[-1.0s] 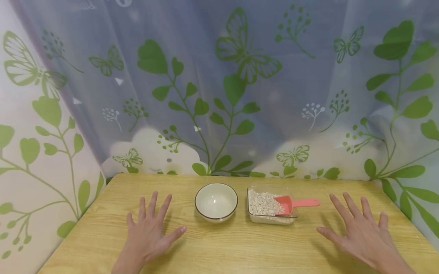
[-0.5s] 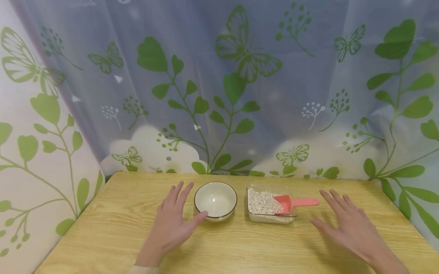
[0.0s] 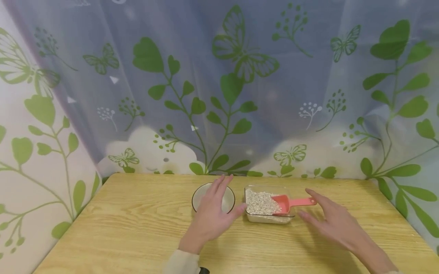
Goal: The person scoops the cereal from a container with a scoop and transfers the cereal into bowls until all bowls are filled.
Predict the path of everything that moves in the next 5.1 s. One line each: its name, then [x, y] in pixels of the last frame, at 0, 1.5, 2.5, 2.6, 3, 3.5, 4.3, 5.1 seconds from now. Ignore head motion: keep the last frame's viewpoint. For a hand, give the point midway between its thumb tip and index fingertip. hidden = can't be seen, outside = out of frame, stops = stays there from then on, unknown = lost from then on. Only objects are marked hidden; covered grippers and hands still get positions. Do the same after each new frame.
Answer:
pink plastic scoop: [287, 203] [299, 205] [303, 206] [302, 205] [300, 207] [297, 207] [298, 208] [302, 208]
clear rectangular container of oats: [268, 207] [280, 209] [286, 210] [286, 210] [285, 210] [285, 210] hidden [285, 209]
left hand: [238, 186] [268, 190] [270, 192] stops
right hand: [298, 196] [304, 199] [313, 203] [312, 201] [308, 203] [305, 204] [301, 207] [306, 206]

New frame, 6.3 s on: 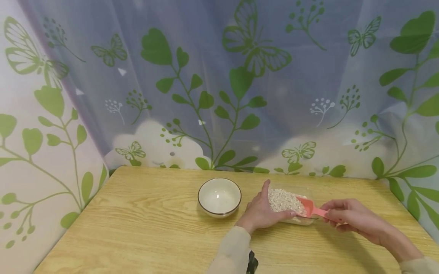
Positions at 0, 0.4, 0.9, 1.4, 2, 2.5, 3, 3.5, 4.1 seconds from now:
pink plastic scoop: [309, 208] [310, 208] [310, 207] [310, 202] [305, 195] [295, 191] [269, 186] [253, 185] [239, 191]
left hand: [278, 190] [278, 190] [278, 190] [278, 190] [264, 182] [216, 183] [212, 192] [215, 191] [216, 191]
right hand: [317, 210] [318, 210] [318, 210] [317, 206] [314, 199] [301, 195] [280, 190] [262, 188] [249, 190]

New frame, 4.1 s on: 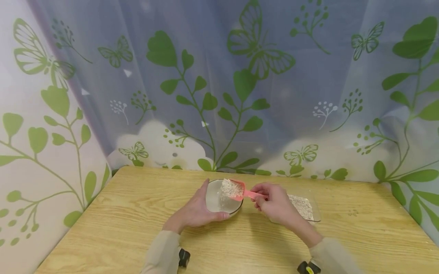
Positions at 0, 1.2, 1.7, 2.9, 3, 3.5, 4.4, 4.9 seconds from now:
pink plastic scoop: [241, 192] [235, 192] [232, 193] [264, 189] [271, 189] [298, 193] [313, 203] [308, 207]
left hand: [218, 192] [218, 192] [218, 192] [220, 186] [222, 182] [255, 180] [282, 192] [282, 195]
right hand: [251, 192] [248, 198] [247, 200] [277, 199] [281, 199] [306, 197] [323, 202] [319, 204]

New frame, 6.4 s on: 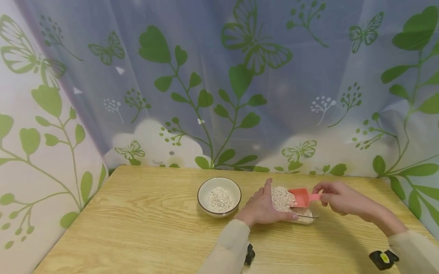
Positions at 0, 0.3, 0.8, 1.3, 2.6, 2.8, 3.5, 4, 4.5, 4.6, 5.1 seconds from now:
pink plastic scoop: [303, 198] [301, 199] [302, 203] [303, 205] [300, 204] [297, 203] [301, 203] [305, 200] [307, 196] [308, 195] [311, 191]
right hand: [312, 194] [308, 194] [308, 200] [309, 203] [303, 201] [300, 202] [305, 202] [313, 199] [318, 196] stops

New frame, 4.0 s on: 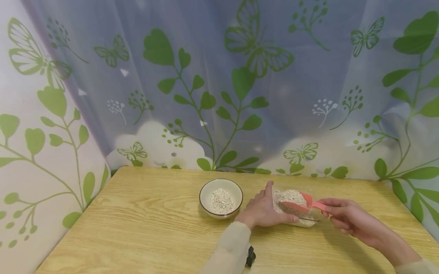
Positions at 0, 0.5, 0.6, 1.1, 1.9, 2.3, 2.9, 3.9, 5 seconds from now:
pink plastic scoop: [307, 202] [309, 198] [309, 197] [313, 193] [302, 188] [289, 184] [267, 184] [244, 188] [234, 186]
left hand: [282, 193] [280, 193] [280, 193] [281, 183] [227, 182] [220, 187] [218, 191] stops
right hand: [314, 201] [320, 198] [320, 198] [322, 195] [310, 190] [298, 187] [276, 186] [253, 188] [248, 193]

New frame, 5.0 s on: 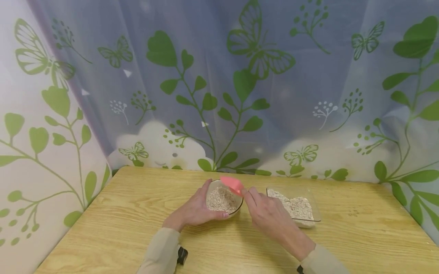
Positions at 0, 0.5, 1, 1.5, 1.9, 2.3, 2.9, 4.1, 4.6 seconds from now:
pink plastic scoop: [235, 186] [233, 186] [231, 189] [240, 191] [241, 191] [250, 188] [273, 187] [312, 202] [314, 202]
left hand: [219, 192] [220, 192] [219, 192] [218, 192] [217, 189] [219, 186] [229, 186] [273, 185] [290, 190]
right hand: [248, 193] [247, 193] [247, 195] [252, 191] [254, 192] [263, 190] [286, 190] [324, 205] [325, 198]

